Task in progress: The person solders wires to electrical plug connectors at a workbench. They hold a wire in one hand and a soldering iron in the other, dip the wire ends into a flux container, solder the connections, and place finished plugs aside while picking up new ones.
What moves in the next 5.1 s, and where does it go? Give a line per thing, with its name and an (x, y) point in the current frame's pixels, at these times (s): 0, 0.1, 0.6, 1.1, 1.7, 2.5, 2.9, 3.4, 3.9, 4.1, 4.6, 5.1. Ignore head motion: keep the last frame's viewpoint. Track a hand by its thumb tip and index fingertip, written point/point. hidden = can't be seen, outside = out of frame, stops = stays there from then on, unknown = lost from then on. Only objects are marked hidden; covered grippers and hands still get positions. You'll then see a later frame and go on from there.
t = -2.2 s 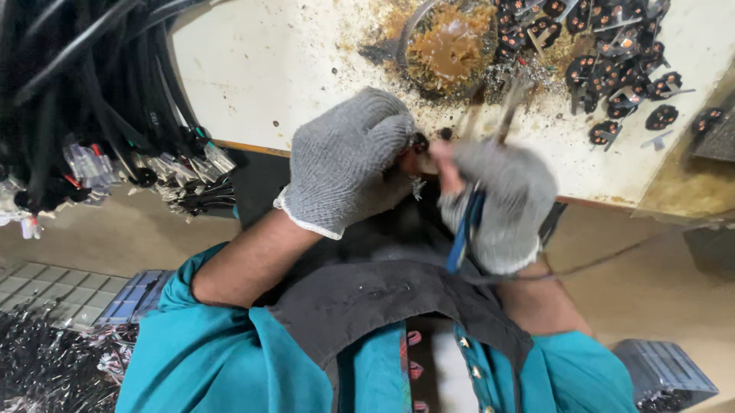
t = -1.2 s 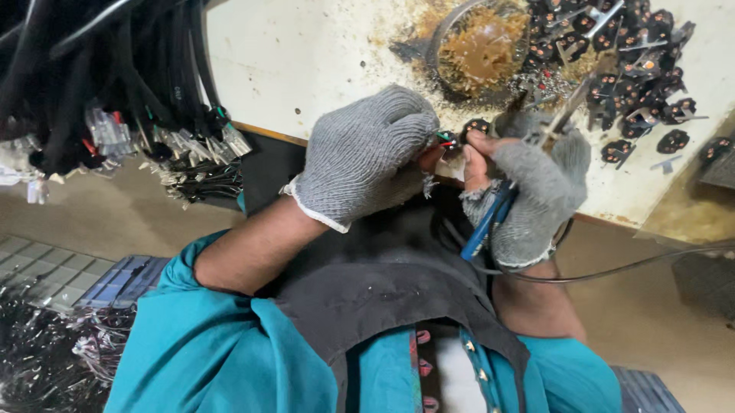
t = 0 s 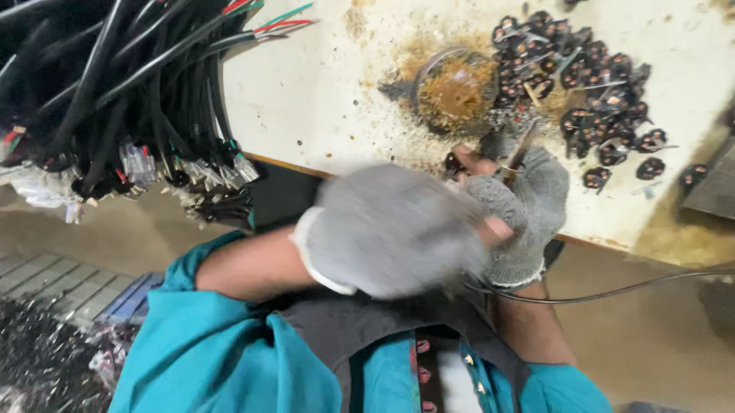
blue-handled soldering iron: (500, 195) (495, 200) (495, 201) (491, 201) (560, 245) (533, 244) (530, 271) (529, 223) (526, 228) (552, 220) (507, 205) (493, 204)
round black plug connector: (456, 163) (452, 163) (451, 164) (450, 164) (452, 165) (452, 165) (452, 165) (452, 165) (452, 165) (452, 165) (451, 166) (439, 176)
black three-wire cable: hidden hidden (194, 38) (152, 87) (418, 236) (410, 231) (396, 232) (402, 208) (400, 212) (370, 164) (380, 107) (386, 179)
left hand: (463, 251)/(514, 232) (369, 177)/(379, 153) (164, 52)/(131, 54) (221, 176)/(179, 143) (386, 243)/(383, 234) (423, 246)/(415, 227) (424, 253)/(436, 229) (425, 221)/(415, 210) (428, 231)/(417, 219) (411, 164)/(394, 160) (422, 108)/(404, 104) (407, 190)/(402, 179)
right hand: (478, 175)/(487, 158) (459, 184)/(465, 186) (453, 179)/(458, 172) (451, 175)/(457, 176) (473, 243)/(487, 207) (451, 222)/(459, 214) (440, 246)/(451, 241) (443, 226)/(458, 204) (447, 220)/(453, 212) (472, 209)/(484, 201) (462, 185)/(475, 193) (422, 189)/(458, 187)

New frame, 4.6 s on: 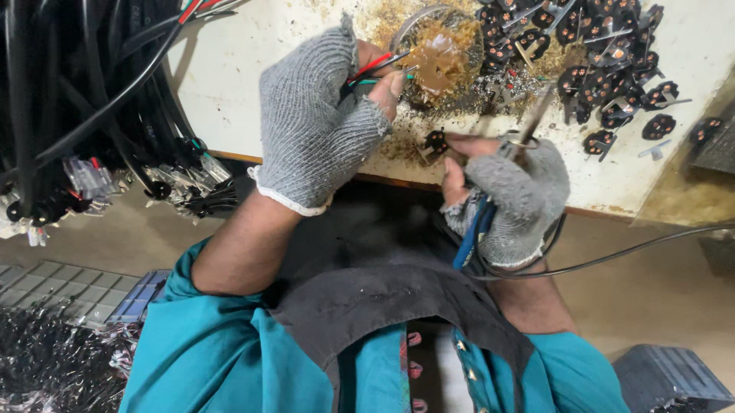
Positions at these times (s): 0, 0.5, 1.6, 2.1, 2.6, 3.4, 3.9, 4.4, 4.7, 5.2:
blue-handled soldering iron: (501, 178) (485, 180) (474, 232) (461, 228) (476, 231) (463, 227) (478, 226) (492, 232) (531, 188) (510, 176)
round black plug connector: (436, 142) (424, 155) stops
black three-wire cable: (350, 83) (367, 163) (405, 162) (408, 164) (408, 160) (412, 165) stops
left hand: (398, 80)/(377, 76) (390, 173)/(384, 162) (405, 180)/(400, 157) (406, 184)/(399, 157) (407, 180)/(400, 154) (408, 187)/(408, 149) (410, 181)/(408, 149) (410, 178)/(403, 152) (409, 177)/(404, 150) (412, 174)/(399, 156)
right hand: (451, 160)/(466, 169) (407, 169)/(445, 165) (446, 229)/(459, 208) (441, 216)/(456, 243) (451, 227)/(461, 205) (447, 231)/(454, 231) (452, 222)/(463, 204) (468, 209)/(474, 197) (488, 176)/(512, 140) (436, 170)/(501, 154)

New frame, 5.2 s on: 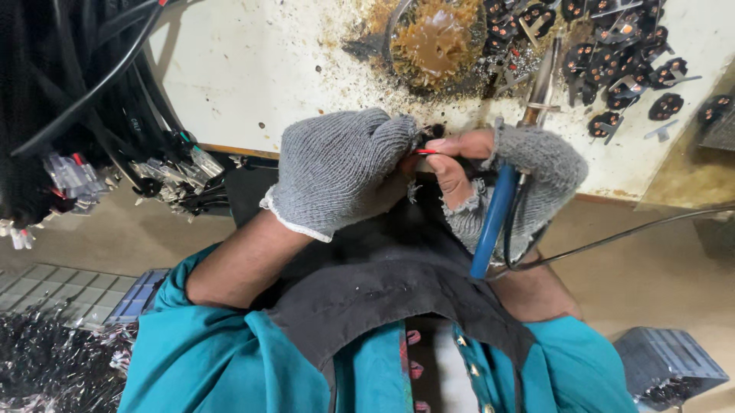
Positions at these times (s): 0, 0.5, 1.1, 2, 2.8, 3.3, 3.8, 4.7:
blue-handled soldering iron: (512, 161) (529, 173) (611, 170) (564, 182) (530, 195) (489, 162) (481, 165) (477, 218)
round black plug connector: (424, 140) (430, 151) (341, 7) (358, 8) (447, 172) (430, 140) stops
black three-wire cable: (413, 153) (403, 179) (317, 75) (332, 56) (399, 186) (394, 143) (405, 143) (412, 142)
left hand: (410, 163)/(396, 144) (419, 192)/(415, 169) (364, 79)/(342, 83) (372, 67)/(350, 67) (425, 210)/(417, 207) (399, 160)/(396, 150) (396, 172)/(400, 147) (419, 151)/(397, 145)
right hand: (436, 157)/(503, 138) (439, 185)/(451, 174) (509, 151)/(528, 154) (483, 153)/(498, 149) (435, 174)/(458, 154) (433, 150)/(443, 152) (430, 153)/(434, 134) (440, 212)/(455, 197)

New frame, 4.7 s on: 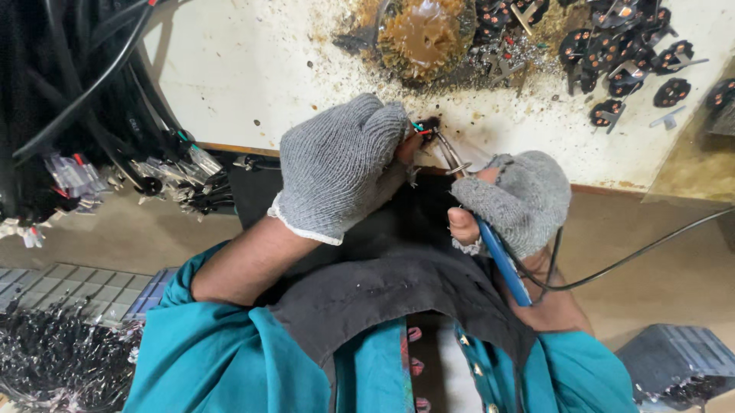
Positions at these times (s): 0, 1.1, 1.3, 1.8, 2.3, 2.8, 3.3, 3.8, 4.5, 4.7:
blue-handled soldering iron: (478, 212) (472, 211) (478, 211) (463, 211) (461, 212) (507, 205) (698, 155) (670, 139) (511, 115) (475, 160)
round black plug connector: (605, 114) (605, 114) (605, 114) (605, 114) (605, 114) (605, 114) (605, 111) (543, 106) (463, 101) (455, 108)
right hand: (440, 207)/(455, 191) (449, 200)/(453, 186) (458, 198)/(466, 182) (446, 191)/(464, 212) (437, 195)/(455, 217) (481, 176)/(494, 173) (610, 123)/(712, 140) (575, 103)/(668, 120) (450, 110)/(479, 96) (450, 137)/(459, 138)

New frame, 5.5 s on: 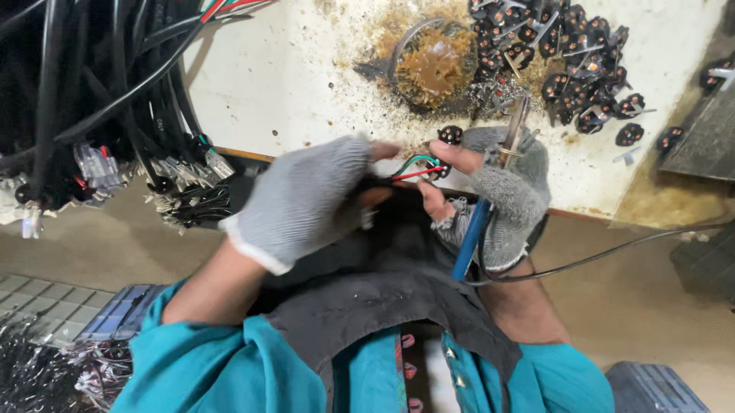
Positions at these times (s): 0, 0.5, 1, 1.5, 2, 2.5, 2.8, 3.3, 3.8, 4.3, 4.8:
blue-handled soldering iron: (490, 189) (473, 170) (472, 179) (501, 190) (508, 191) (515, 199) (513, 198) (512, 205) (518, 199) (520, 199) (472, 182)
round black plug connector: (450, 135) (442, 138) (436, 140) (436, 143) (436, 143) (436, 143) (436, 143) (436, 143) (436, 143) (436, 143) (423, 157)
black three-wire cable: hidden hidden (121, 39) (413, 185) (401, 184) (401, 179) (401, 187) (400, 179) (393, 185) (375, 201) (345, 128)
right hand: (418, 171)/(434, 136) (452, 146)/(456, 142) (428, 154)/(443, 150) (426, 182)/(445, 176) (430, 185)/(452, 177) (433, 192)/(444, 187) (436, 187)/(451, 179) (435, 195)/(443, 189) (455, 201)/(452, 191) (444, 188)/(455, 189) (427, 172)/(440, 182)

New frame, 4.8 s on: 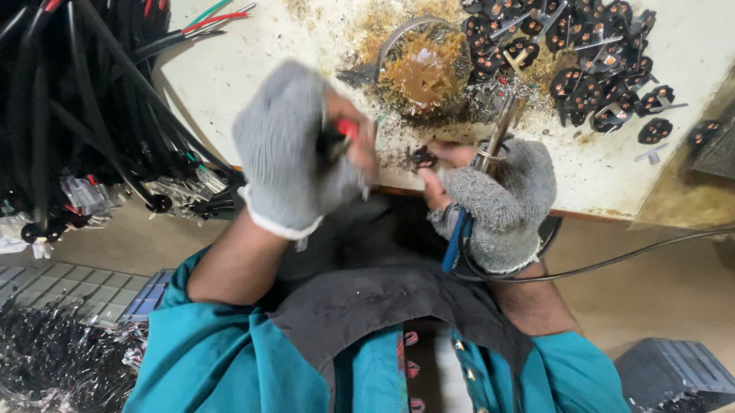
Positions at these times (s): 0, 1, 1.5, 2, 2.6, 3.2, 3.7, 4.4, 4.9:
blue-handled soldering iron: (475, 184) (469, 235) (454, 230) (453, 229) (466, 236) (525, 169) (520, 193) (535, 199) (551, 197)
round black plug connector: (423, 157) (422, 156) (422, 156) (422, 156) (422, 156) (422, 156) (425, 174) (386, 94) (350, 20)
black three-wire cable: (333, 135) (399, 169) (401, 167) (401, 168) (402, 167) (408, 167) (397, 182) (399, 201) (334, 84)
left hand: (380, 130)/(360, 118) (404, 187)/(397, 159) (408, 188)/(400, 154) (408, 187)/(399, 154) (407, 189)/(402, 153) (410, 178)/(403, 156) (407, 200)/(404, 180) (410, 203)/(393, 196) (374, 97)/(351, 97)
right hand: (427, 173)/(441, 185) (439, 219)/(451, 222) (435, 211)/(444, 236) (433, 224)/(446, 240) (456, 210)/(470, 232) (447, 168)/(513, 153) (446, 190)/(460, 181) (449, 196)/(457, 186) (468, 174)/(481, 171)

